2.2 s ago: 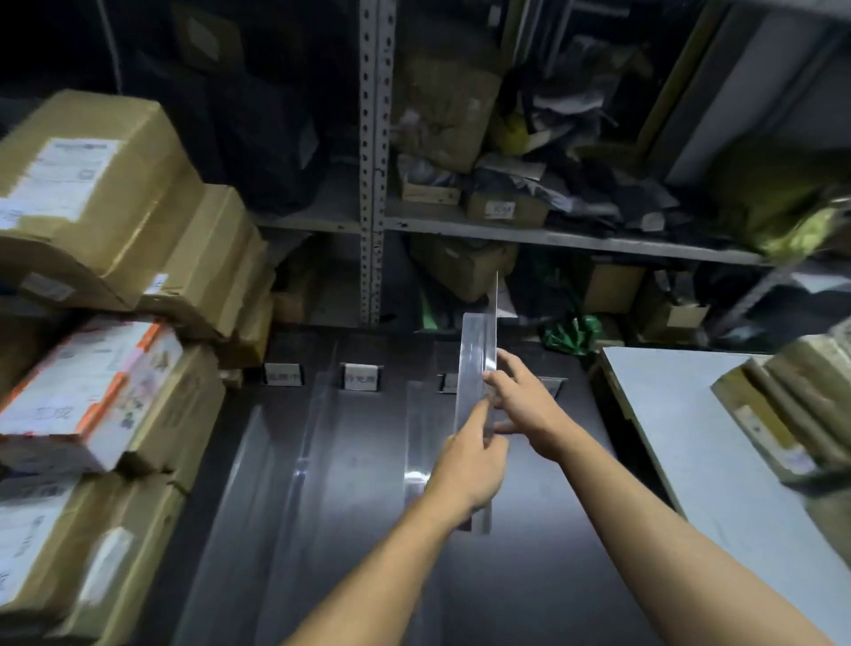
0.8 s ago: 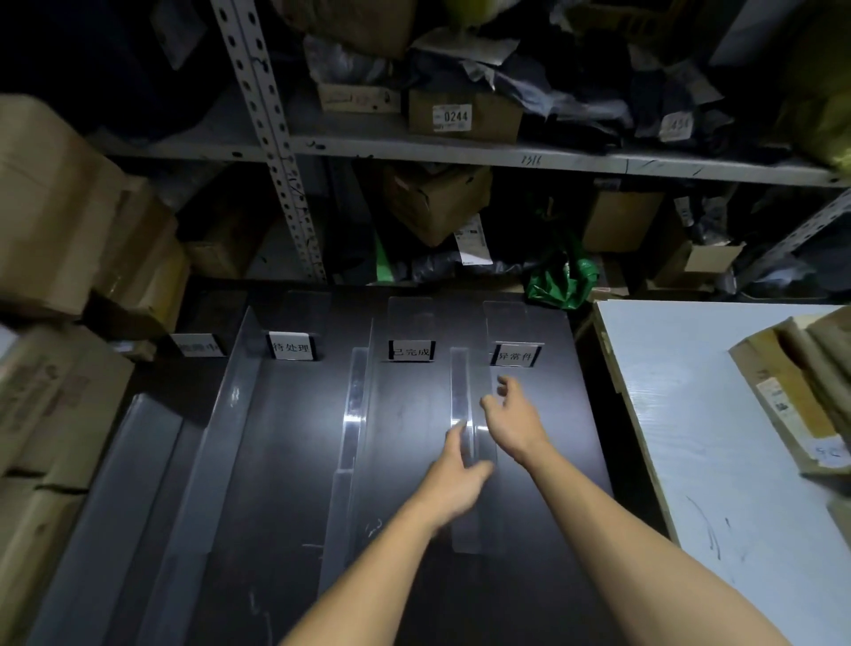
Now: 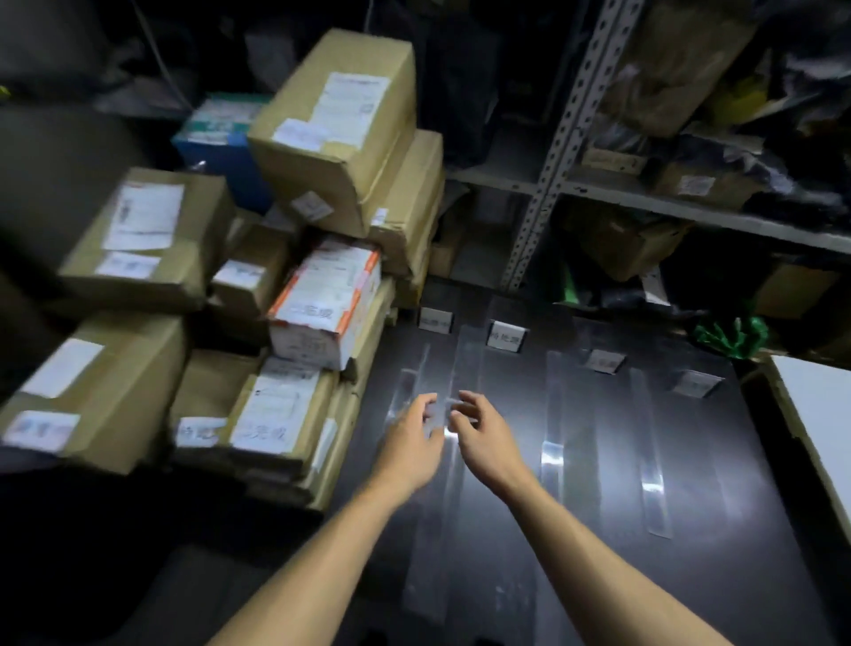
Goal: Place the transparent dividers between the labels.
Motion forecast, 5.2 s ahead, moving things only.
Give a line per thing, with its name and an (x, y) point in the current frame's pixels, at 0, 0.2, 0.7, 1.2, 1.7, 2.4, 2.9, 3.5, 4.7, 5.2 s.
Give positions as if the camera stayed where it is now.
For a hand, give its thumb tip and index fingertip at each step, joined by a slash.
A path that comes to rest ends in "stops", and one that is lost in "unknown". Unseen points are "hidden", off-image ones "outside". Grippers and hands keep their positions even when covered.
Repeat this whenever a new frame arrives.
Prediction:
transparent plastic divider: (400, 413) (400, 413) (390, 447) (392, 405) (665, 393) (694, 582) (691, 584) (674, 586) stops
transparent plastic divider: hidden hidden hidden hidden (387, 454) (387, 454) (387, 454) (387, 454) (390, 448) (392, 415)
left hand: (439, 424)/(435, 394) (394, 459)/(383, 420) (387, 475)/(391, 446) (382, 419)/(381, 372) (706, 458)/(711, 391) outside/(740, 577) outside/(732, 586) (760, 634)/(718, 560) (391, 485)/(390, 453) (384, 428)/(382, 398)
right hand: (453, 412)/(456, 393) (407, 434)/(417, 414) (396, 448)/(412, 428) (413, 378)/(423, 368) (719, 355)/(698, 327) (728, 554)/(717, 563) (715, 541)/(717, 515) (725, 538)/(725, 516) (396, 457)/(412, 438) (404, 427)/(406, 428)

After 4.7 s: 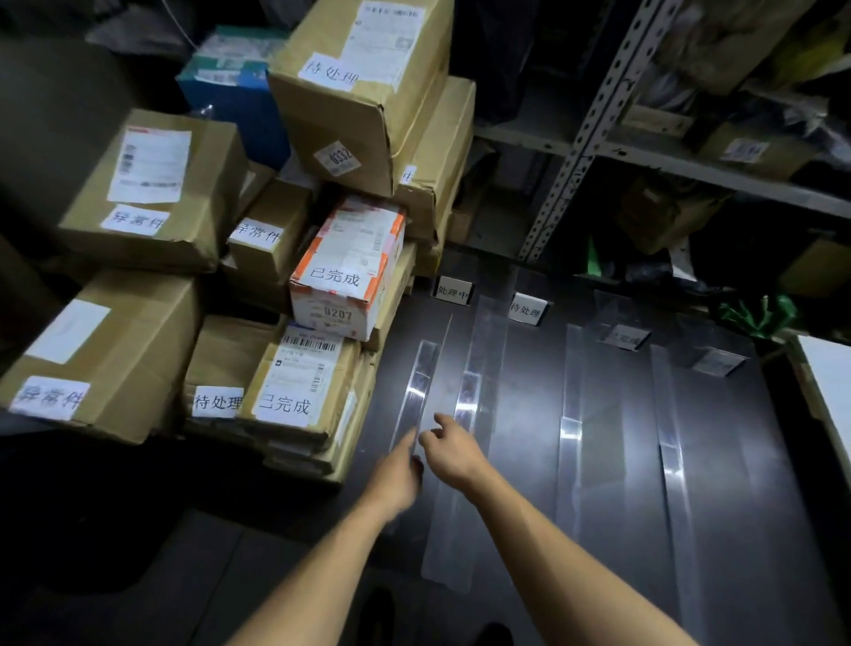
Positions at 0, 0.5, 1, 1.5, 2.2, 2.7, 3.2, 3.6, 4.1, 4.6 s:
transparent plastic divider: (412, 420) (417, 387) (612, 325) outside (782, 452) stops
left hand: (418, 457)/(414, 425) (415, 401)/(411, 370) (642, 364)/(639, 313) outside outside/(833, 452) outside/(831, 447) outside/(824, 398) (628, 403)/(619, 367) (430, 441)/(413, 409) (429, 451)/(430, 424)
right hand: (424, 430)/(437, 411) (432, 400)/(432, 401) (671, 287)/(648, 270) outside (834, 429)/(818, 407) (828, 435)/(817, 417) outside (656, 387)/(662, 352) (439, 410)/(448, 387) (427, 416)/(435, 386)

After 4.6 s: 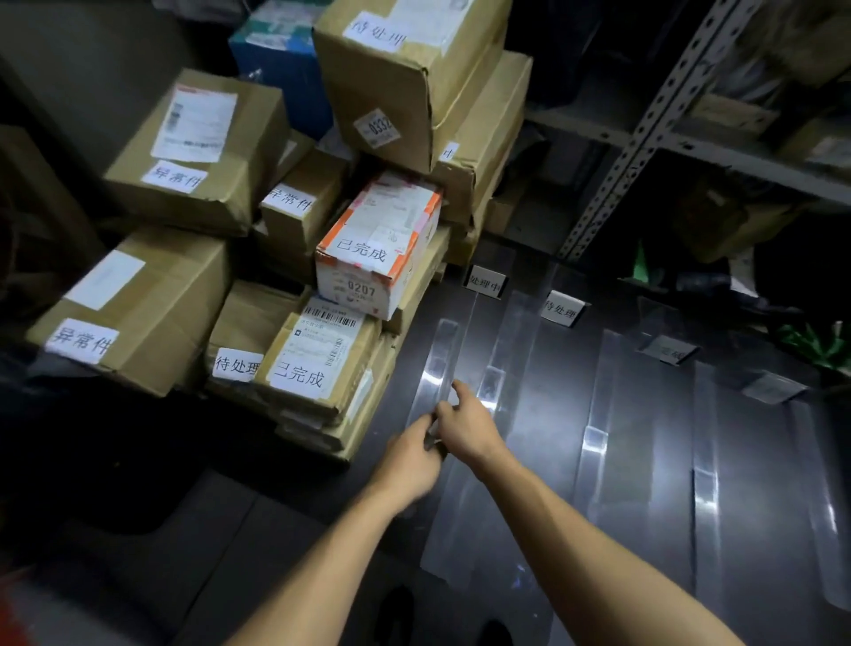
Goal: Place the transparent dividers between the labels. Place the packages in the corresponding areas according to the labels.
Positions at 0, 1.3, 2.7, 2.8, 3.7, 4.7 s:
transparent plastic divider: (429, 406) outside outside (840, 618) stops
tall cardboard box labeled 待处理: (410, 60) (410, 60) (410, 60) (410, 60) (410, 60) (449, 80)
left hand: (441, 442)/(445, 415) outside outside outside (566, 302)/(564, 262) (351, 10)/outside
right hand: (443, 406)/(455, 377) outside outside outside (649, 342)/(645, 302) (438, 39)/(438, 36)

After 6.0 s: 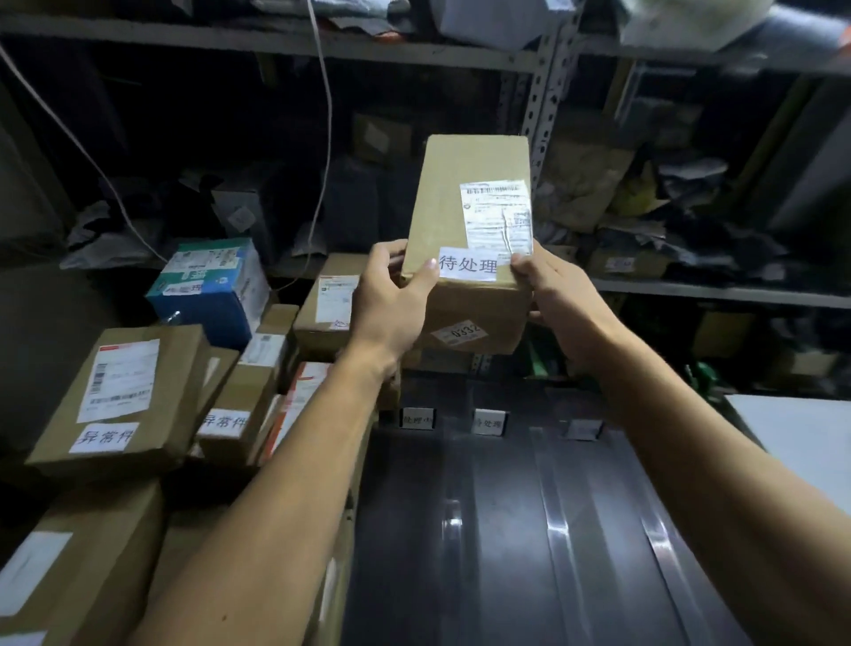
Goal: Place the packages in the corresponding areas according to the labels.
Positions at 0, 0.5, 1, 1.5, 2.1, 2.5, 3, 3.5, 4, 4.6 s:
tall cardboard box labeled 待处理: (472, 233) (539, 350) (521, 453) (516, 469) (516, 471) (521, 467) (528, 464) stops
orange and white box labeled 已完成: (295, 406) (295, 406) (295, 406) (295, 406) (295, 406) (295, 406) (295, 406) (320, 422) (333, 441) (545, 465)
left hand: (432, 259)/(415, 243) (538, 378)/(528, 357) (526, 481)/(519, 457) (514, 503)/(511, 478) (511, 521)/(504, 494) (511, 512)/(495, 486) (452, 460)/(442, 439) (272, 445)/(255, 436) (311, 477)/(301, 471) (535, 448)/(530, 422)
right hand: (512, 257)/(490, 239) (613, 371)/(590, 348) (586, 473)/(563, 451) (571, 492)/(548, 471) (565, 500)/(545, 481) (561, 495)/(552, 481) (478, 441)/(480, 413) (328, 427)/(335, 425) (348, 459)/(341, 439) (582, 496)/(572, 472)

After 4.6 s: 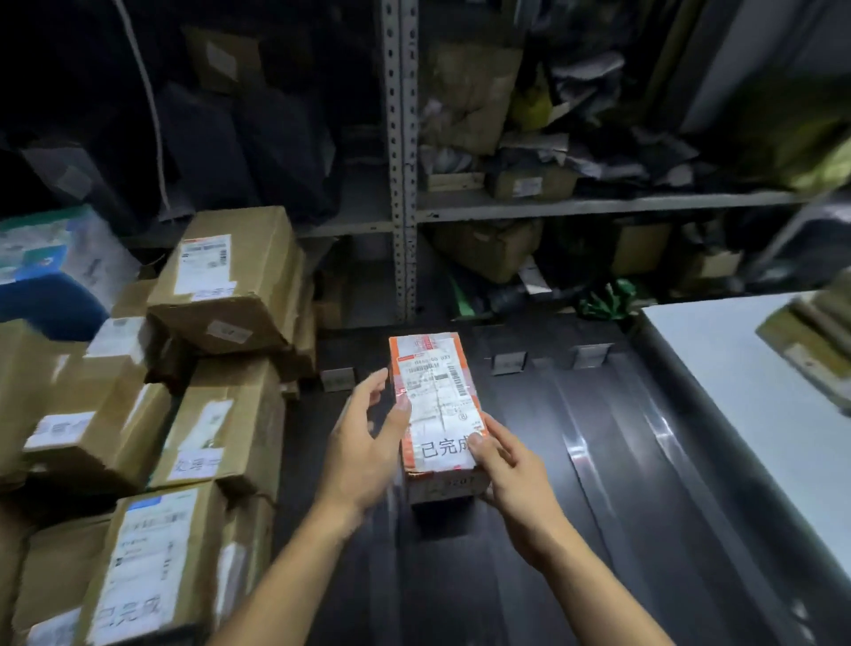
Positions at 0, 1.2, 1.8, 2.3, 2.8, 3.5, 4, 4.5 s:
orange and white box labeled 已完成: (437, 410) (578, 399) (534, 408) (531, 415) (532, 410) (543, 407) stops
left hand: (409, 398)/(400, 372) (591, 380)/(574, 359) (548, 377)/(551, 360) (544, 387)/(544, 370) (532, 376)/(530, 356) (202, 409)/(196, 388) (141, 338)/(137, 316) (169, 285)/(147, 272)
right hand: (466, 438)/(462, 414) (640, 409)/(629, 396) (568, 421)/(562, 408) (566, 427)/(558, 416) (561, 378)/(563, 360) (272, 409)/(287, 393) (237, 283)/(286, 279) (260, 276)/(253, 289)

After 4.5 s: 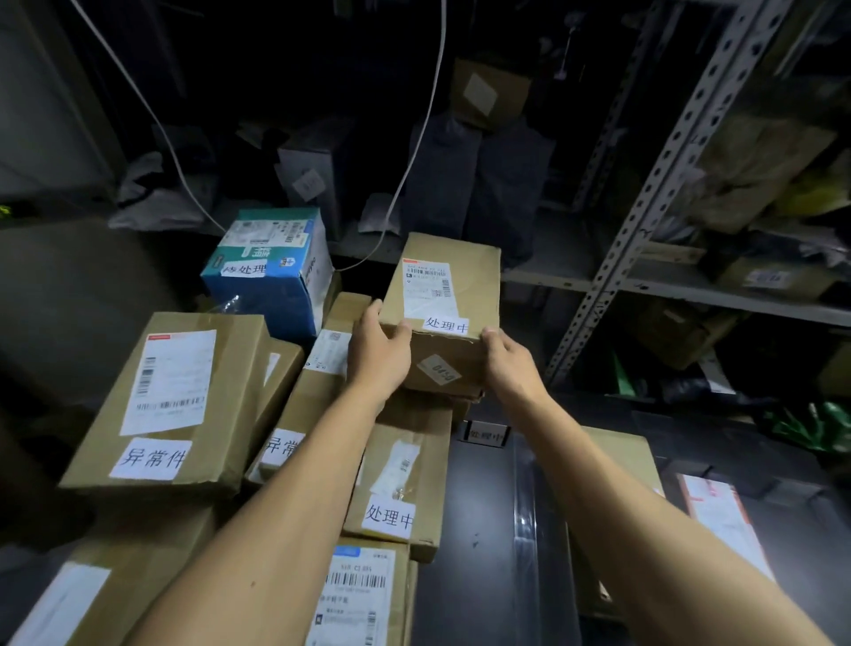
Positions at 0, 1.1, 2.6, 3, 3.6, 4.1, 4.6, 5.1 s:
wide cardboard box labeled 处理中: (443, 304) (525, 450) (501, 501) (500, 578) stops
slim taped cardboard box labeled 处理中: (402, 473) (402, 473) (402, 473) (402, 473) (466, 452) (509, 475) (503, 490) (503, 490)
left hand: (400, 318)/(375, 296) (488, 487)/(475, 463) (476, 572)/(444, 528) (422, 513)/(433, 490) (430, 490)/(427, 469) (473, 510)/(459, 491) (416, 362)/(402, 341) (417, 357)/(405, 339)
right hand: (487, 328)/(467, 336) (592, 499)/(572, 509) (551, 560)/(544, 554) (444, 493)/(458, 478) (493, 496)/(494, 477) (536, 509)/(544, 490) (491, 376)/(506, 361) (462, 344)/(463, 353)

